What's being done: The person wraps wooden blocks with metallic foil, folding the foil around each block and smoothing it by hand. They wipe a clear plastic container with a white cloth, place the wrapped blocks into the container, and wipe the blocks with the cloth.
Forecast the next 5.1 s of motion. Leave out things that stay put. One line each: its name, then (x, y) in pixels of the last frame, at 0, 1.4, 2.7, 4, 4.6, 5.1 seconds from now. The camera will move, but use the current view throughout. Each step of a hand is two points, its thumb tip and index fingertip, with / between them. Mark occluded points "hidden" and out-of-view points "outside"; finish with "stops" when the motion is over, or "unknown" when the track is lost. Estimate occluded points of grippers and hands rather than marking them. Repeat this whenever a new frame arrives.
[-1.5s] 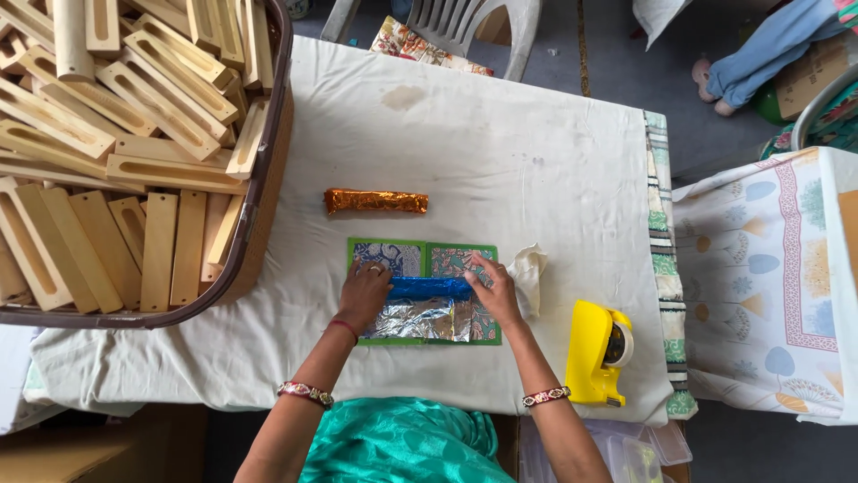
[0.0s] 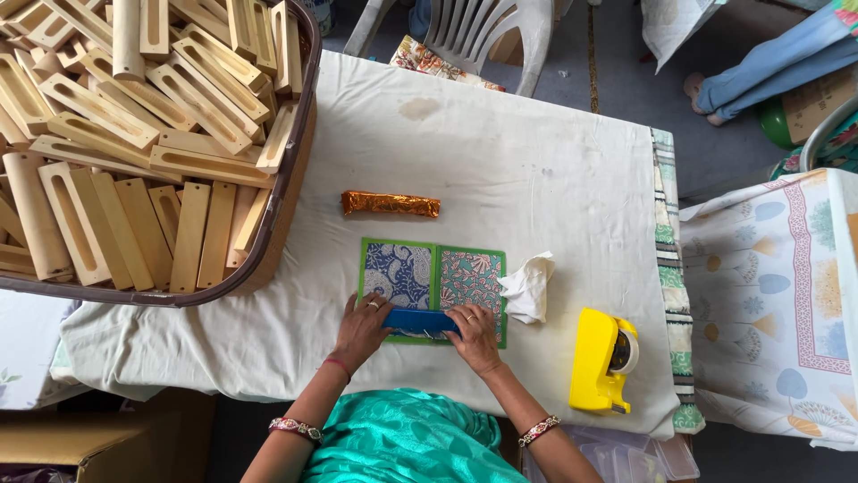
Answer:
blue foil-wrapped block: (420, 322) (397, 257) (399, 212) (399, 203) stops
clear plastic container with hinged lid: hidden hidden hidden (638, 411) (692, 467) (443, 284)
left hand: (391, 330)/(392, 303) (366, 291)/(354, 266) (370, 221)/(359, 208) (346, 270)/(348, 273) (365, 292)/(370, 294) (416, 300)/(430, 303)
right hand: (445, 336)/(447, 313) (429, 273)/(430, 251) (433, 233)/(455, 211) (617, 404)/(656, 413) (655, 475)/outside (479, 297)/(449, 288)

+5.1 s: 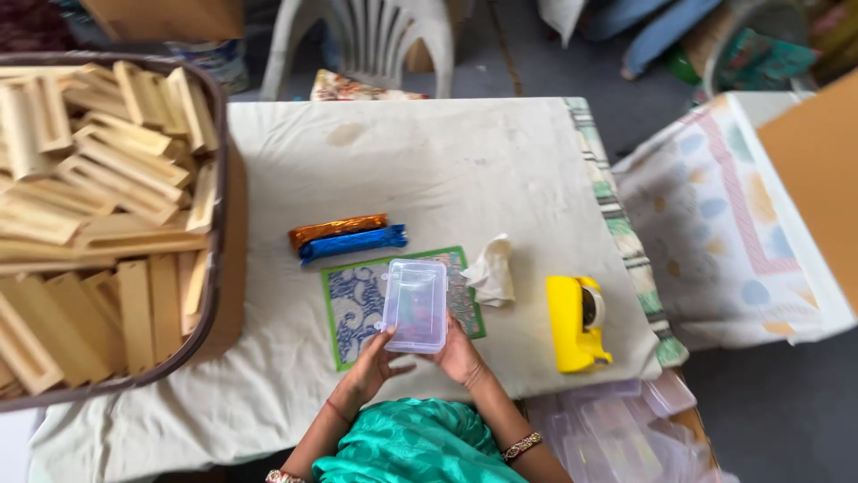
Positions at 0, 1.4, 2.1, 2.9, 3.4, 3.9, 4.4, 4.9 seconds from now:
clear plastic container with hinged lid: (414, 307) (407, 306) (411, 289) (414, 303) (415, 294) (414, 305) (428, 318) (382, 290)
white cloth: (491, 272) (406, 258) (392, 301) (443, 288) (396, 319) (448, 265) (448, 276) (459, 297)
left hand: (389, 330)/(406, 329) (398, 344)/(378, 304) (395, 345)/(376, 306) (410, 331)/(395, 313) (393, 334)/(385, 304) (402, 337)/(397, 308) (422, 342)/(407, 311) (364, 302)/(369, 294)
right hand: (451, 311)/(422, 309) (405, 283)/(402, 255) (409, 327)/(388, 306) (445, 285)/(455, 267) (398, 347)/(390, 340) (446, 284)/(442, 271) (458, 291)/(442, 281) (468, 287)/(460, 283)

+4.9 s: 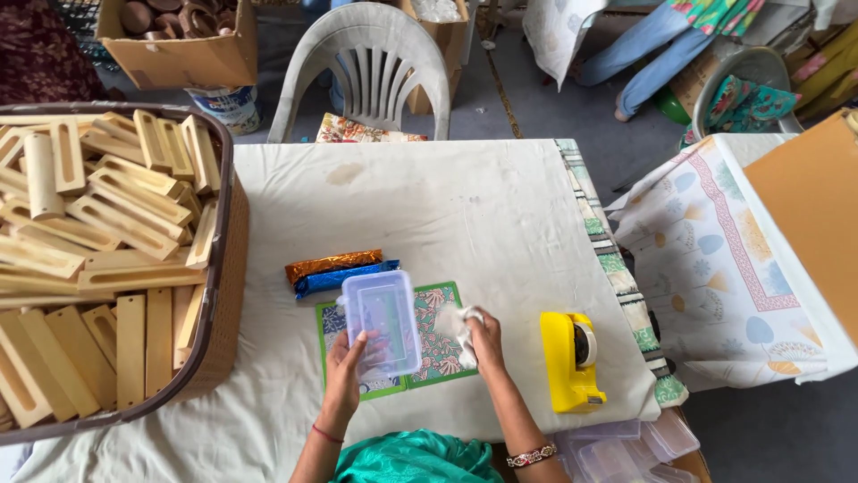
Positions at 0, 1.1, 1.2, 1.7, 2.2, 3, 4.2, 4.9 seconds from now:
clear plastic container with hinged lid: (381, 323) (405, 349) (408, 354) (377, 335) (384, 330) (393, 347) (405, 342) (398, 321)
white cloth: (459, 330) (444, 321) (442, 316) (439, 327) (446, 347) (439, 336) (400, 285) (399, 357)
left hand: (362, 336)/(368, 328) (353, 335)/(349, 317) (372, 340)/(367, 322) (342, 349)/(340, 345) (364, 342)/(353, 338) (391, 395)/(381, 345) (361, 335)/(382, 327) (345, 330)/(359, 322)
right hand: (468, 320)/(460, 316) (445, 330)/(441, 316) (443, 323)/(439, 313) (433, 342)/(440, 316) (448, 359)/(446, 341) (433, 343)/(432, 333) (407, 310)/(400, 292) (411, 365)/(401, 349)

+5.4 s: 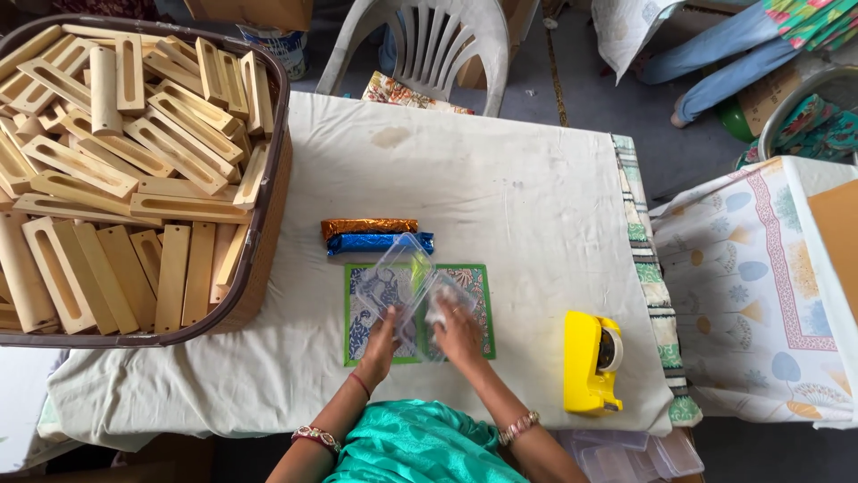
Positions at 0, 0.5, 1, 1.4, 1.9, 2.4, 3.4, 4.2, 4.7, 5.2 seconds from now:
clear plastic container with hinged lid: (417, 287) (412, 276) (421, 282) (427, 280) (377, 280) (389, 285) (424, 289) (418, 291) (409, 299) (420, 306)
white cloth: (441, 303) (432, 282) (404, 344) (432, 304) (425, 334) (415, 287) (436, 338) (401, 332) (454, 297) (435, 273)
left hand: (392, 310)/(403, 309) (390, 290)/(406, 288) (399, 292)/(403, 295) (409, 301)/(414, 300) (357, 298)/(370, 291) (373, 302)/(391, 295) (405, 280)/(414, 294) (386, 317)/(381, 299) (381, 295)/(389, 292) (393, 306)/(402, 306)
right hand: (438, 324)/(439, 298) (434, 291)/(437, 268) (414, 346)/(404, 334) (430, 316)/(428, 295) (435, 333)/(420, 312) (422, 308)/(420, 278) (447, 352)/(430, 336) (414, 352)/(402, 325) (460, 307)/(456, 281) (441, 294)/(430, 272)

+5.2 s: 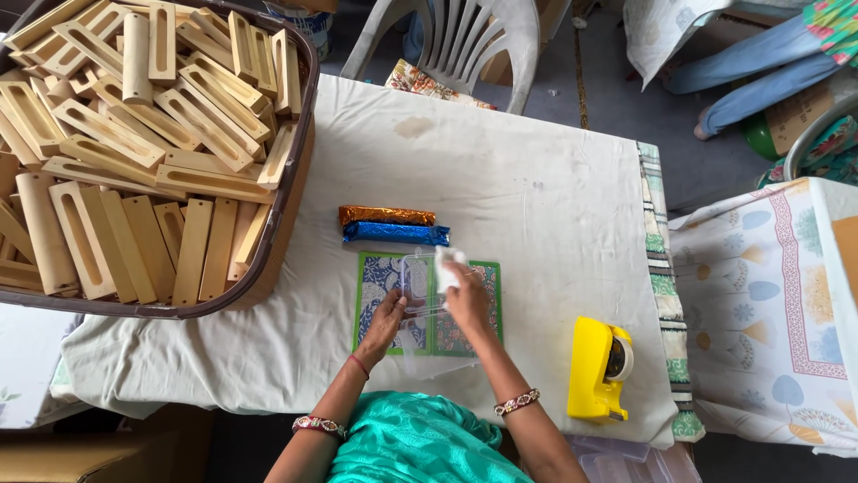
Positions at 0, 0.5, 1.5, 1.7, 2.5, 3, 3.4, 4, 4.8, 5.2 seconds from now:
clear plastic container with hinged lid: (430, 301) (432, 293) (439, 287) (446, 273) (403, 244) (421, 263) (436, 274) (416, 254) (410, 251) (414, 263)
white cloth: (448, 268) (417, 305) (429, 319) (423, 339) (504, 308) (481, 297) (464, 288) (486, 305) (461, 278) (476, 287)
left hand: (403, 298)/(413, 298) (402, 292)/(411, 286) (413, 293)/(421, 291) (420, 279)/(424, 277) (365, 250)/(374, 251) (383, 257)/(392, 264) (411, 267)/(422, 271) (376, 264)/(389, 265) (411, 289)/(414, 266) (403, 276)/(413, 269)
right hand: (452, 290)/(443, 266) (432, 314)/(414, 295) (434, 324)/(428, 301) (429, 339)/(415, 316) (512, 320)/(515, 291) (491, 275)/(476, 273) (465, 270)/(451, 272) (509, 289)/(496, 286) (480, 285)/(484, 256) (487, 285)/(486, 257)

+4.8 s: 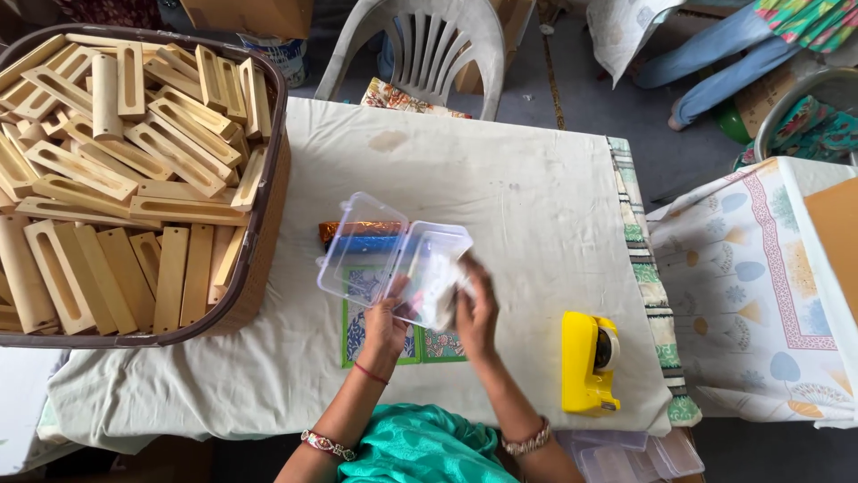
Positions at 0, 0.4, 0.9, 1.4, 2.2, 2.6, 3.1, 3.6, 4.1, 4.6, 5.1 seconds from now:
clear plastic container with hinged lid: (395, 262) (401, 273) (414, 273) (426, 275) (436, 299) (424, 307) (427, 314) (422, 316) (424, 318) (438, 315) (420, 323)
white cloth: (444, 283) (460, 291) (436, 302) (459, 320) (480, 368) (488, 297) (380, 317) (430, 315) (454, 302) (473, 323) (424, 323)
left hand: (399, 299)/(401, 276) (390, 287)/(400, 280) (409, 292)/(432, 286) (412, 294)/(432, 286) (391, 304)/(409, 284) (408, 330)/(372, 288) (394, 353)/(380, 319) (401, 335)/(373, 302) (402, 333)/(374, 300) (398, 305)/(401, 298) (433, 334)/(429, 312)
right hand: (464, 289)/(464, 260) (471, 288)/(467, 261) (446, 324)/(438, 299) (473, 316)/(472, 294) (481, 356)/(477, 340) (498, 288)/(502, 267) (385, 334)/(371, 315) (423, 328)/(414, 309) (457, 303)/(461, 285) (474, 316)/(483, 306) (437, 319)/(424, 306)

